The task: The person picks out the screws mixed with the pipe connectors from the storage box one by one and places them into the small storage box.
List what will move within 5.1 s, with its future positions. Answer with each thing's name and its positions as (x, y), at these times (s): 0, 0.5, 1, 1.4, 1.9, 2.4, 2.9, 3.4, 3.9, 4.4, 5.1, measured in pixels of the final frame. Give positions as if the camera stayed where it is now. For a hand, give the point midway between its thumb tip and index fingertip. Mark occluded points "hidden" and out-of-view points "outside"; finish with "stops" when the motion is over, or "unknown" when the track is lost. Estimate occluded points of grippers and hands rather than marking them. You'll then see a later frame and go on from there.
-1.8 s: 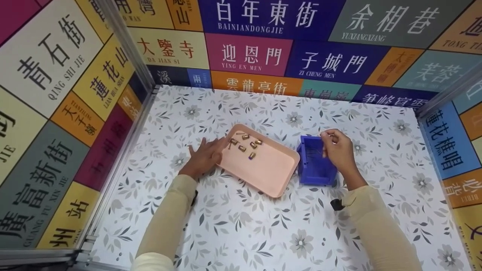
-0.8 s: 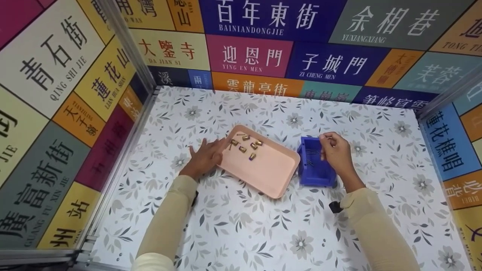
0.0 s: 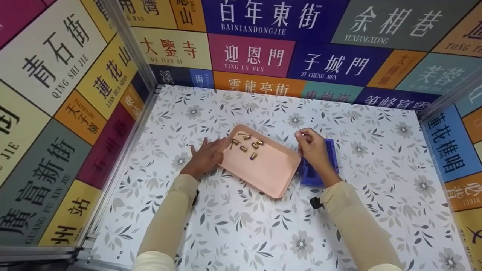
right hand: (300, 131) (277, 128) (258, 133) (249, 137) (245, 133) (244, 132) (243, 131) (243, 132) stops

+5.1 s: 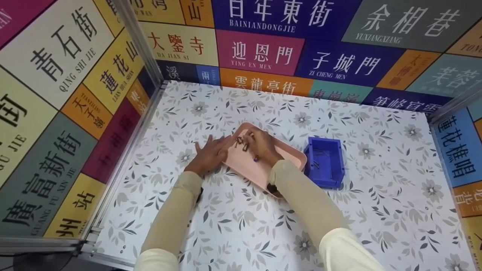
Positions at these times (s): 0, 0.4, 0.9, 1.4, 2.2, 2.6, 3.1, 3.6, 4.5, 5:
small dark screw: hidden (248, 135) (254, 129) (261, 128) (289, 134) (311, 139) (324, 142) (329, 145) (329, 147) hidden
right hand: (251, 133) (253, 131) (256, 127) (265, 126) (294, 131) (316, 135) (329, 139) stops

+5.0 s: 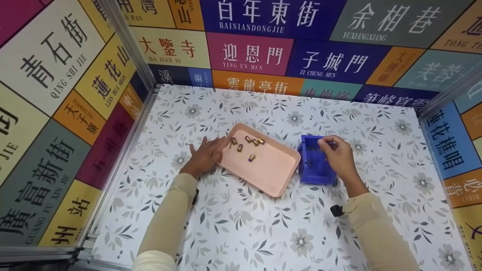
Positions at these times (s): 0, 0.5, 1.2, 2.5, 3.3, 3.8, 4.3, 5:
right hand: (324, 138) (300, 135) (265, 126) (240, 134) (240, 137) stops

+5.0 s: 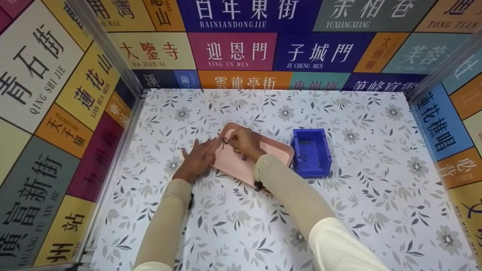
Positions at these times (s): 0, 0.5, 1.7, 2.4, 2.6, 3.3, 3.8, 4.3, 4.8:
small dark screw: (227, 143) (228, 141) (233, 132) (249, 123) (255, 121) (289, 111) (306, 115) (314, 123) (315, 129)
right hand: (235, 138) (234, 138) (238, 129) (255, 119) (262, 116) (294, 107) (311, 110) (319, 119) (321, 125)

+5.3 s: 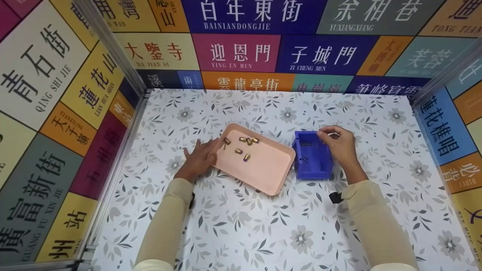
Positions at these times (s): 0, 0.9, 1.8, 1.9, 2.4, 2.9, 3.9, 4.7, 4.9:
right hand: (323, 128) (320, 129) (290, 119) (286, 118) (262, 118) (247, 122) (233, 134) (229, 139) (228, 141)

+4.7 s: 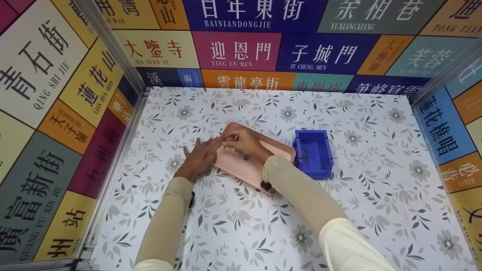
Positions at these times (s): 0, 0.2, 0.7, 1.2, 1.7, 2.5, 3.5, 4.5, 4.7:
right hand: (229, 138) (228, 140) (227, 142) (227, 141) (229, 141) (229, 143) (231, 139) (237, 131) (240, 129)

